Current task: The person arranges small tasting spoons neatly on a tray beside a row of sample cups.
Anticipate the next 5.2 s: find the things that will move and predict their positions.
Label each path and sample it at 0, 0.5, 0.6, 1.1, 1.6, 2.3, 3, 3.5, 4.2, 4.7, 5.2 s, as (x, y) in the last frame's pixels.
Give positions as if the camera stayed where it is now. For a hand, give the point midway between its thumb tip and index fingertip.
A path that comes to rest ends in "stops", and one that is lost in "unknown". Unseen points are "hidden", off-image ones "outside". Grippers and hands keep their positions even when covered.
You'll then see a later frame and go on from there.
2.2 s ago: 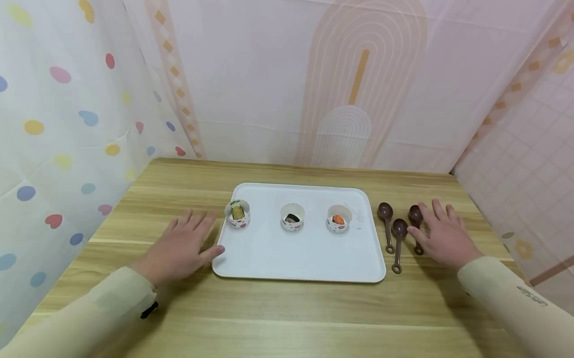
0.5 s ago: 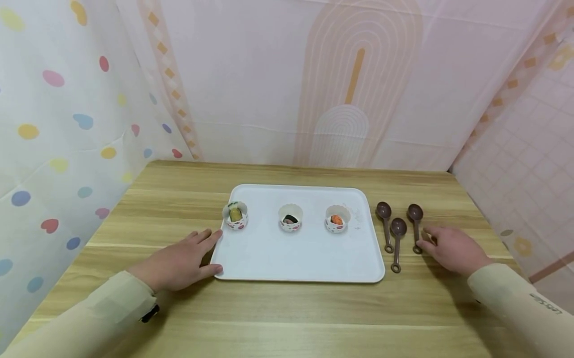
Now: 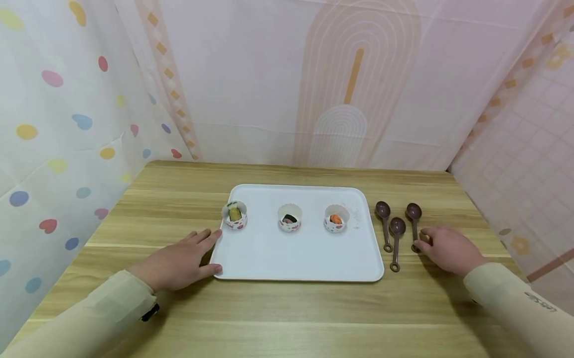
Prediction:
brown plastic spoon: (414, 224) (413, 223) (413, 223) (413, 222) (415, 222) (413, 212) (392, 204) (373, 204) (345, 209) (326, 211) (307, 215)
right hand: (404, 245) (402, 245) (401, 243) (400, 242) (400, 244) (396, 237) (376, 232) (360, 232) (333, 237) (316, 239) (296, 244)

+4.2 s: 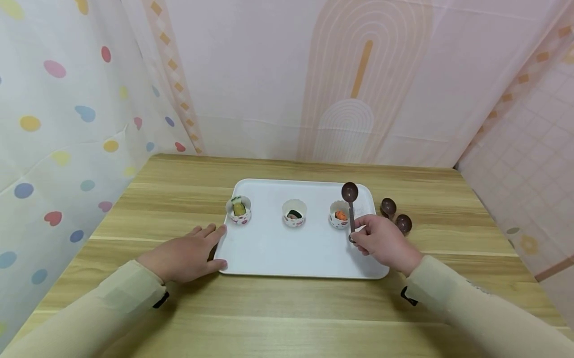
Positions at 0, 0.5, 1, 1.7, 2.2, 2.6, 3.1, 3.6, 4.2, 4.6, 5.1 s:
brown plastic spoon: (351, 206) (332, 208) (313, 212) (288, 212) (276, 216) (270, 217) (269, 219) stops
right hand: (338, 234) (321, 236) (301, 240) (278, 243) (265, 245) (260, 247) stops

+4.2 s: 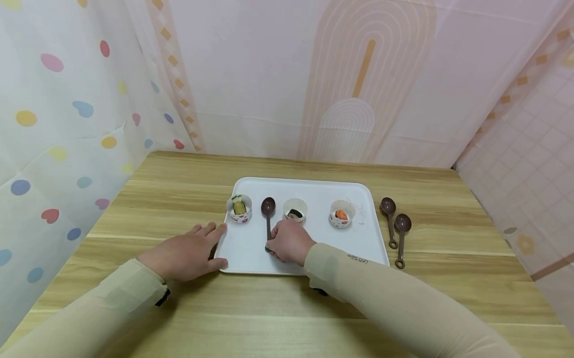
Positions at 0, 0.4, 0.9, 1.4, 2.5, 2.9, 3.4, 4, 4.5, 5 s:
right hand: (257, 246) (257, 246) (256, 247) (257, 246) (279, 205) (283, 203) (292, 204) (315, 203) (336, 200) (365, 203)

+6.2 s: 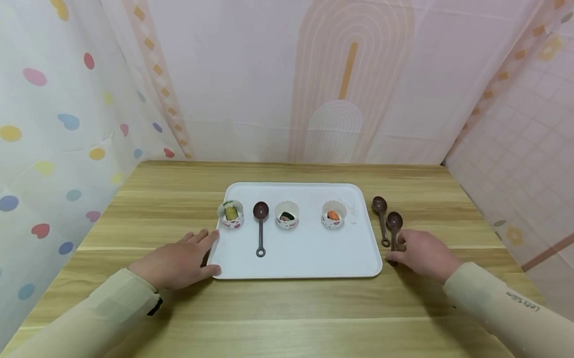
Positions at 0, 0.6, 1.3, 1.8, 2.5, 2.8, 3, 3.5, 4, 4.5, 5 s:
brown plastic spoon: (394, 233) (394, 232) (397, 232) (399, 232) (400, 227) (401, 224) (401, 222) (398, 220) (392, 216) (383, 214) (374, 213)
right hand: (378, 250) (380, 254) (380, 258) (380, 258) (383, 256) (384, 250) (384, 248) (382, 247) (375, 243) (368, 242) (359, 242)

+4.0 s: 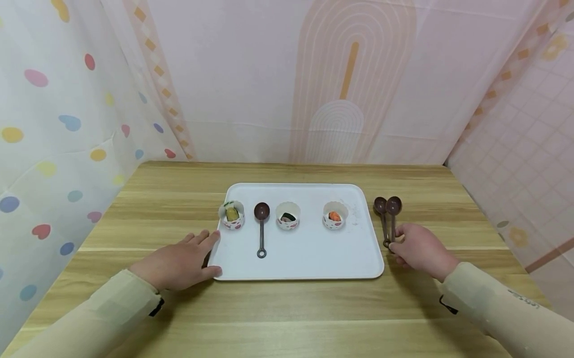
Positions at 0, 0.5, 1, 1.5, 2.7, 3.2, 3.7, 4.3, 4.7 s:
brown plastic spoon: (393, 219) (384, 218) (376, 216) (364, 214) (333, 215) (321, 219) (317, 221) (314, 225) (314, 225)
right hand: (377, 244) (369, 243) (360, 243) (350, 242) (322, 240) (311, 245) (308, 246) (304, 250) (304, 250)

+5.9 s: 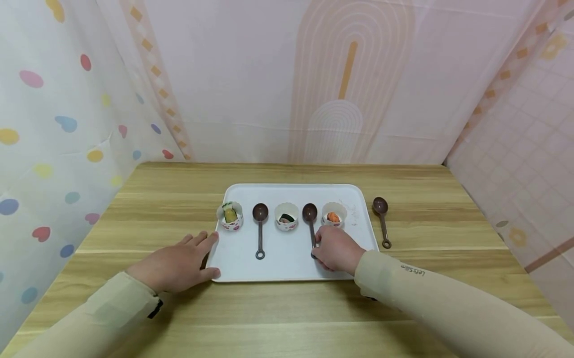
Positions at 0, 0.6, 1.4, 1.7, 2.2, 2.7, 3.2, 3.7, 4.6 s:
right hand: (301, 250) (300, 250) (300, 250) (300, 250) (307, 241) (316, 227) (323, 220) (324, 216) (329, 218)

